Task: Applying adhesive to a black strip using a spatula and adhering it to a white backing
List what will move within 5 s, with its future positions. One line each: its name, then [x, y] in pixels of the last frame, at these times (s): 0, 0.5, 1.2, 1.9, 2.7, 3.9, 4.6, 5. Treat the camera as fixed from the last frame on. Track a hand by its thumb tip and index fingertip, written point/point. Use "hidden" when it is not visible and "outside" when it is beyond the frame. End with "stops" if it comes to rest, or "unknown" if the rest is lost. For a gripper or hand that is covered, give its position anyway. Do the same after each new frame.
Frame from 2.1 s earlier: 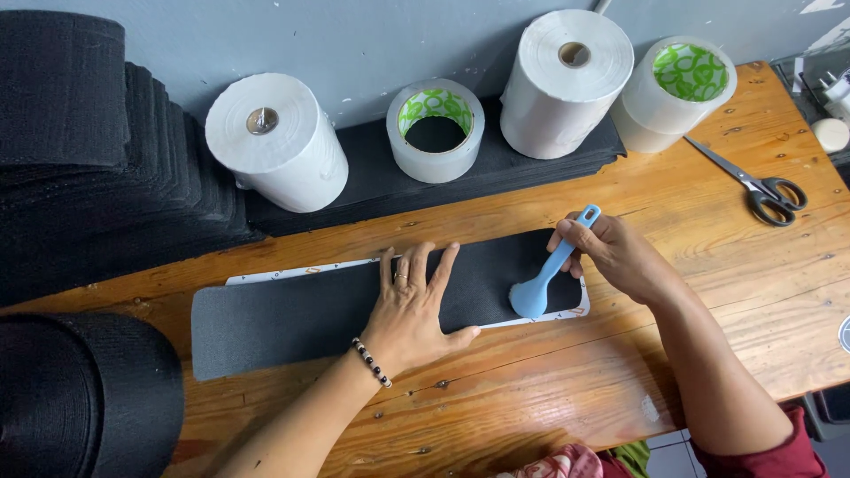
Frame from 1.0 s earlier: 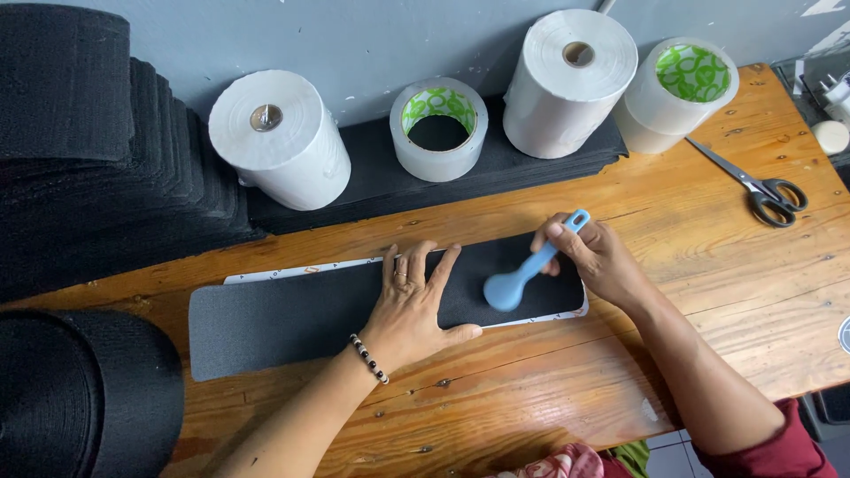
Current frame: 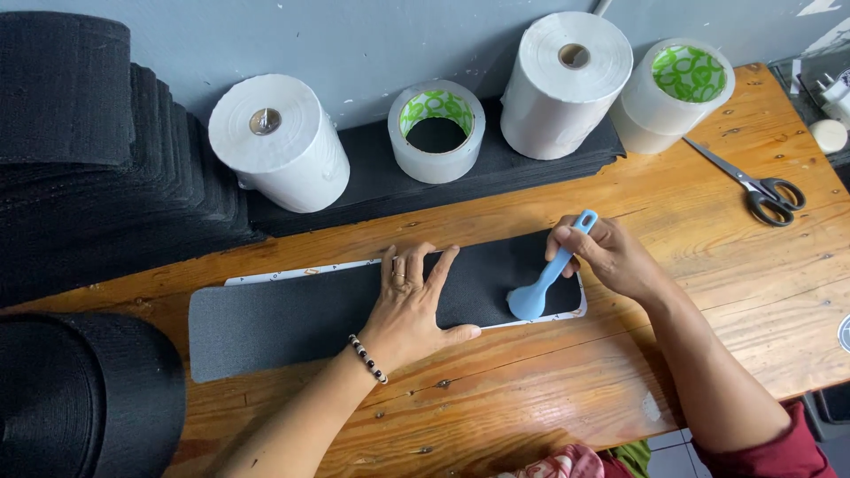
light blue brush: [546, 276] [559, 279] [565, 261] [582, 226] [641, 228] [623, 289] stops
black fabric strip: [380, 304] [379, 305] [378, 304] [378, 304] [380, 303] [458, 266] [467, 239] [474, 241]
left hand: [473, 334]/[456, 246] [470, 334]/[455, 247] [470, 335]/[455, 246] [470, 334]/[454, 246] [478, 331]/[453, 247] [473, 319]/[465, 249] [288, 274]/[259, 256] [295, 278]/[288, 244]
right hand: [560, 226]/[550, 255] [565, 226]/[561, 262] [583, 206]/[572, 240] [616, 177]/[594, 206] [649, 170]/[640, 168] [599, 235]/[573, 226] [630, 213]/[633, 220] [627, 212]/[628, 216]

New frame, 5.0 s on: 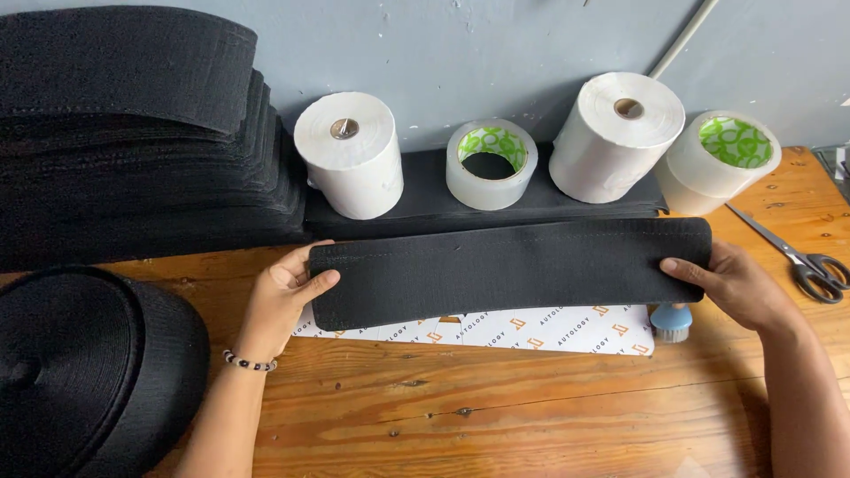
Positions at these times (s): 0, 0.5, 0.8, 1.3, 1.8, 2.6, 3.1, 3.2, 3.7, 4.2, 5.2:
light blue brush: [672, 317] [672, 317] [672, 317] [672, 317] [720, 222] [463, 371] [552, 240] [535, 269] [397, 460] [608, 223] [666, 204]
black fabric strip: [511, 270] [511, 275] [505, 275] [490, 290] [498, 299] [482, 282] [478, 268] [475, 267] [484, 266] [484, 272] [479, 281]
left hand: [336, 277]/[335, 244] [333, 275]/[323, 264] [332, 272]/[331, 256] [336, 271]/[337, 261] [338, 267]/[338, 259] [325, 260]/[325, 258] [328, 256]/[324, 246] [330, 259]/[327, 249] [333, 261]/[330, 249] [334, 263]/[333, 252] [316, 263]/[314, 249]
right hand: [667, 265]/[667, 270] [671, 269]/[657, 254] [670, 263]/[659, 255] [740, 269]/[697, 241] [770, 224]/[773, 213] [542, 373]/[510, 344] [644, 255]/[637, 252] [618, 276]/[606, 280] [435, 442]/[427, 441] [629, 245]/[651, 228] [651, 263]/[674, 244]

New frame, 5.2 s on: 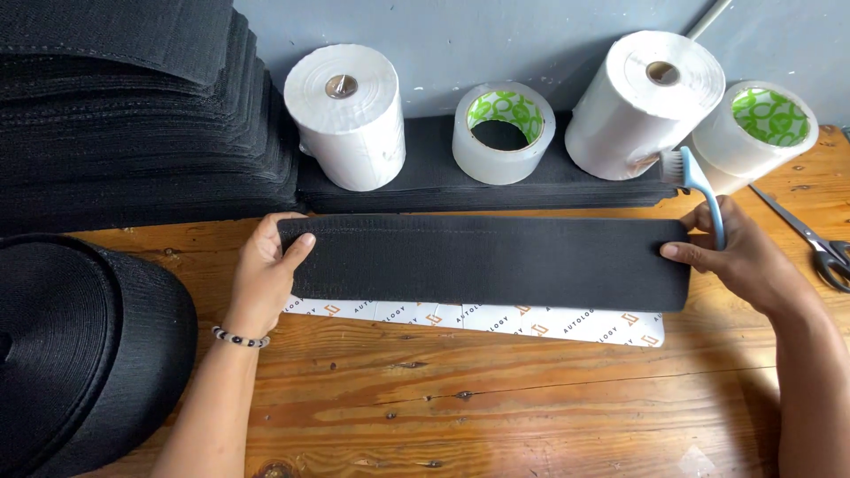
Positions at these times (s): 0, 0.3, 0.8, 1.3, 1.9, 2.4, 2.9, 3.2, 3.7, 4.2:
light blue brush: [700, 185] [661, 207] [673, 198] [660, 205] [668, 221] stops
left hand: [311, 238]/[309, 223] [318, 252]/[311, 217] [360, 337]/[364, 268] [371, 320]/[369, 268] [355, 277]/[358, 234] [366, 268]/[365, 237] [367, 265]/[362, 242] [371, 266]/[367, 245] [370, 268]/[372, 255] [366, 285]/[366, 253]
right hand: [668, 247]/[693, 228] [648, 256]/[659, 237] [647, 251]/[652, 234] [648, 255]/[660, 238] [687, 238]/[686, 225] [598, 320]/[604, 212] [586, 299]/[574, 230] [583, 285]/[580, 256] [599, 274]/[576, 253] [592, 277]/[583, 256]

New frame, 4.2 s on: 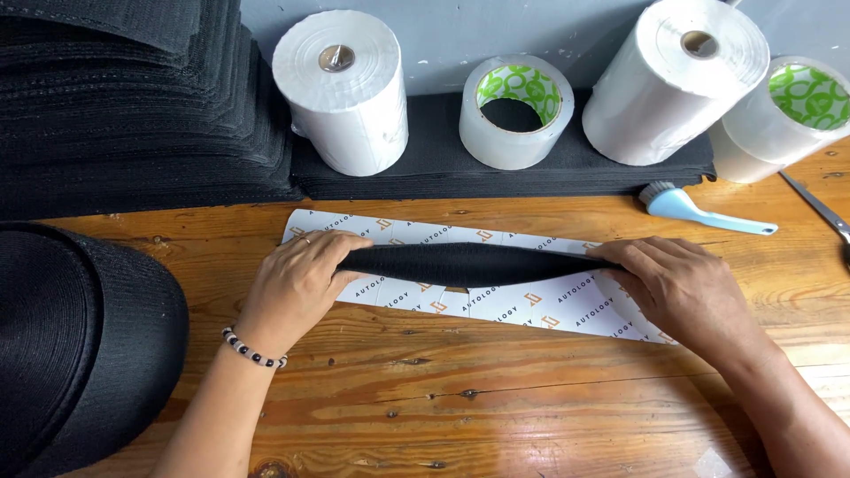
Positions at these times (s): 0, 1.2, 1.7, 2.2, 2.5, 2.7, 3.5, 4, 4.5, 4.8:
left hand: [364, 279]/[364, 245] [337, 278]/[349, 230] [339, 283]/[359, 216] [359, 285]/[347, 260] [348, 273]/[366, 218] [333, 254]/[363, 226] [346, 270]/[363, 214] [364, 266]/[374, 249] [391, 290]/[415, 253] [390, 293]/[418, 253]
right hand: [605, 272]/[596, 250] [621, 277]/[626, 237] [600, 287]/[612, 227] [583, 285]/[586, 237] [591, 274]/[591, 241] [598, 274]/[577, 237] [623, 271]/[572, 229] [593, 295]/[567, 244] [584, 303]/[565, 234] [490, 328]/[480, 247]

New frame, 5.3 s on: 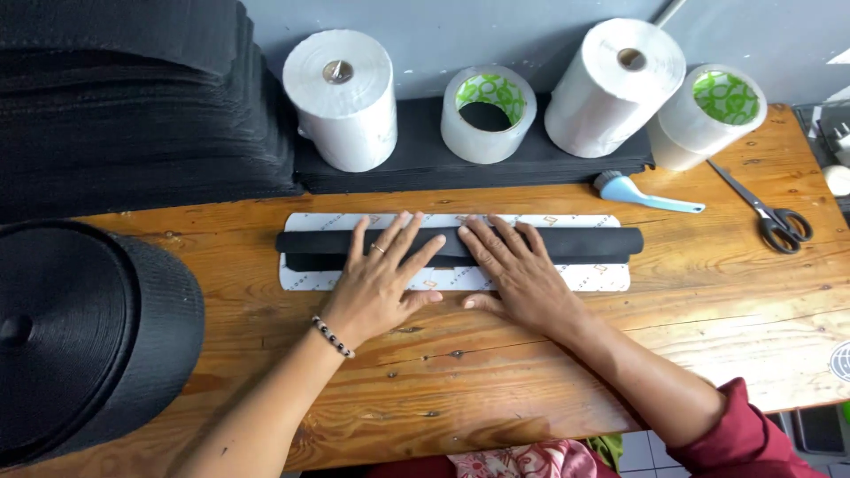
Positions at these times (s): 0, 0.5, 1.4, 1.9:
left hand: [446, 300]/[443, 239] [448, 297]/[451, 243] [448, 287]/[449, 230] [390, 268]/[381, 212]
right hand: [460, 310]/[461, 231] [470, 304]/[478, 224] [501, 283]/[511, 210] [506, 276]/[505, 209]

